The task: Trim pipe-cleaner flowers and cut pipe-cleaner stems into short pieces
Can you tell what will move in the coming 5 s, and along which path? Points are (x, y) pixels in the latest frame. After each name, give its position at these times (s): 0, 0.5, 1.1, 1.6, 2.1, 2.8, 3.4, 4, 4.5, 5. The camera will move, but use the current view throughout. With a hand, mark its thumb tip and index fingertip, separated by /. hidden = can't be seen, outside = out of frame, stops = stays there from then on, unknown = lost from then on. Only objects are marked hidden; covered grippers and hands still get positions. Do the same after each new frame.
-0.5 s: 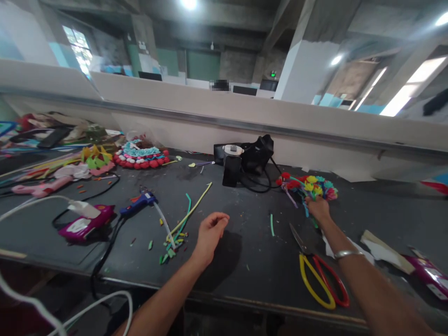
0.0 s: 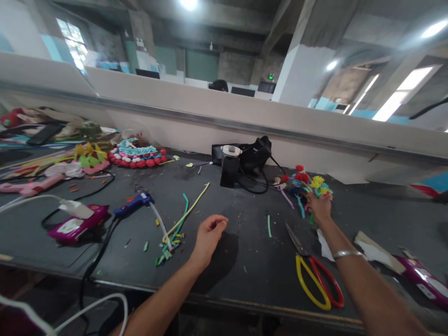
scissors with red and yellow handles: (311, 269) (311, 269) (311, 269) (311, 269) (311, 269) (311, 269) (311, 269) (310, 265) (310, 274) (280, 282)
pale pink flower sprig with purple stem: hidden hidden hidden hidden hidden (239, 233) (241, 241) (234, 232) (226, 228) (226, 230)
left hand: (227, 222)/(228, 222) (228, 224)/(230, 225) (230, 225)/(231, 226) (231, 229)/(233, 229) (232, 231)/(233, 232) (237, 226)/(244, 229) (246, 241)/(246, 242) (238, 233)/(237, 236) (231, 230)/(232, 231) (231, 233)/(232, 234)

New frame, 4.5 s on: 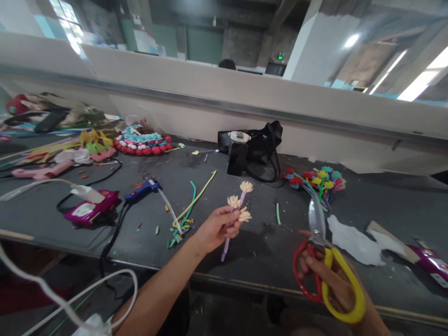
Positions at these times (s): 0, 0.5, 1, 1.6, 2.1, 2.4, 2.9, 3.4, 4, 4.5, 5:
scissors with red and yellow handles: (324, 259) (291, 266) (286, 266) (287, 267) (288, 267) (289, 269) (286, 271) (297, 261) (291, 260) (293, 258) (280, 246)
pale pink flower sprig with purple stem: (237, 214) (236, 214) (238, 215) (240, 215) (242, 216) (242, 217) (242, 219) (238, 215) (238, 216) (242, 218) (247, 214)
left hand: (242, 215)/(242, 216) (242, 218)/(242, 219) (243, 220)/(244, 221) (244, 221)/(242, 223) (245, 221)/(246, 224) (245, 223)/(247, 224) (245, 222)/(246, 224) (241, 217)/(238, 220) (242, 221)/(242, 221) (245, 223)/(247, 224) (246, 222)/(251, 212)
right hand: (311, 257)/(305, 237) (283, 271)/(287, 255) (278, 273)/(282, 257) (279, 273)/(282, 257) (279, 273)/(282, 258) (285, 271)/(282, 262) (294, 273)/(278, 263) (291, 256)/(292, 249) (284, 254)/(285, 246) (287, 254)/(288, 246) (283, 250)/(278, 233)

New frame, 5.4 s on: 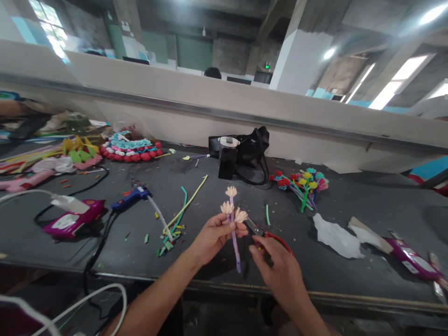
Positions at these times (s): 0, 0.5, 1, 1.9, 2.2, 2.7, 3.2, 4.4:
blue hot glue gun: (131, 198) (131, 198) (131, 198) (131, 198) (131, 198) (131, 198) (131, 198) (131, 185)
pale pink flower sprig with purple stem: (233, 222) (276, 194) (297, 181) (297, 185) stops
short light green pipe-cleaner piece: (267, 215) (267, 215) (267, 215) (244, 216) (221, 227) (213, 214) (216, 218) (209, 224)
long yellow and green pipe-cleaner stems: (184, 207) (184, 207) (184, 207) (190, 200) (189, 199) (231, 210) (226, 216) (215, 220)
left hand: (237, 225)/(238, 221) (239, 221)/(243, 214) (238, 224)/(242, 221) (187, 209)/(184, 211) (183, 207)/(185, 209) (218, 229)/(218, 226) (161, 209)/(154, 206) (129, 191)/(131, 185)
right hand: (254, 248)/(252, 240) (272, 220)/(271, 229) (299, 192)/(303, 192) (245, 218)/(244, 215) (222, 227)/(222, 217) (219, 215)/(218, 220) (221, 214)/(222, 222) (216, 224)/(215, 228)

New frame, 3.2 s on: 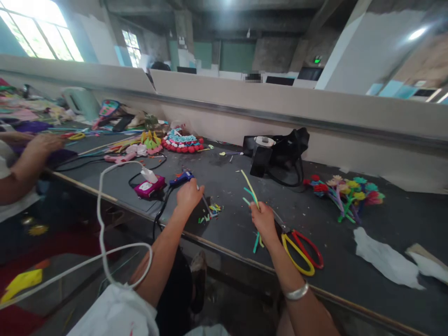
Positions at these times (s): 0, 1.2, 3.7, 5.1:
blue hot glue gun: (181, 179) (184, 166) hidden (180, 172)
long yellow and green pipe-cleaner stems: (255, 203) (245, 204) stops
pile of small pipe-cleaner offcuts: (211, 213) (211, 213) (203, 220) hidden
left hand: (203, 188)/(197, 185) (184, 170)/(184, 166) unknown
right hand: (251, 201)/(251, 209) (245, 209)/(243, 213) (199, 225)/(204, 207) (189, 217)/(197, 198)

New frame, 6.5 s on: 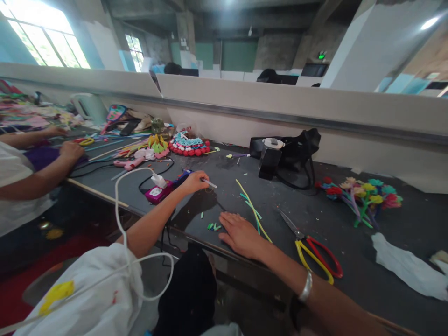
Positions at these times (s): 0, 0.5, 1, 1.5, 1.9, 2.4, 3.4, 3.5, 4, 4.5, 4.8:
pile of small pipe-cleaner offcuts: (215, 226) (229, 225) (241, 226) (250, 228) stops
left hand: (207, 184)/(207, 183) (208, 190)/(212, 187) (217, 205)/(218, 200) (231, 203)/(235, 197) (232, 204)/(236, 201) (258, 216)/(261, 213) (267, 243)/(262, 246) (268, 245)/(263, 248) (284, 251)/(276, 256) (281, 275)/(277, 277) (284, 246)/(275, 249)
right hand: (218, 234)/(216, 217) (177, 234)/(181, 214) (235, 228)/(238, 208) (242, 178)/(243, 172) (245, 182)/(248, 179) (271, 217)/(268, 211) (269, 240)/(264, 240) (270, 242)/(268, 246) (286, 246)/(284, 252) (297, 236)/(294, 241) (280, 239)/(277, 244)

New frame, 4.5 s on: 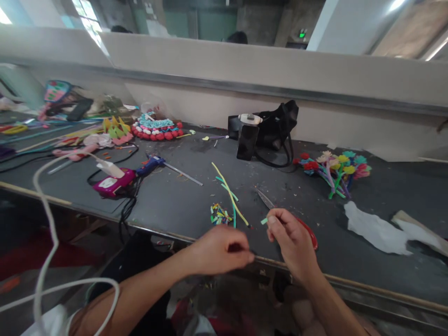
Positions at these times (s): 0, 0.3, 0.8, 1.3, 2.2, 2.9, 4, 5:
short yellow pipe-cleaner piece: hidden hidden hidden hidden hidden (244, 219) (244, 250) (239, 224)
left hand: (251, 264)/(247, 266) (253, 231)/(244, 235) (212, 191)/(216, 191) (221, 206)/(224, 206) (241, 225)/(235, 228) (241, 222)/(238, 224) (237, 248)/(236, 250) (232, 219)/(234, 227)
right hand: (269, 218)/(266, 224) (250, 224)/(247, 230) (233, 220)/(230, 222) (238, 216)/(238, 221) (242, 228)/(241, 230) (245, 224)/(246, 223) (254, 236)/(254, 244) (244, 223)/(245, 233)

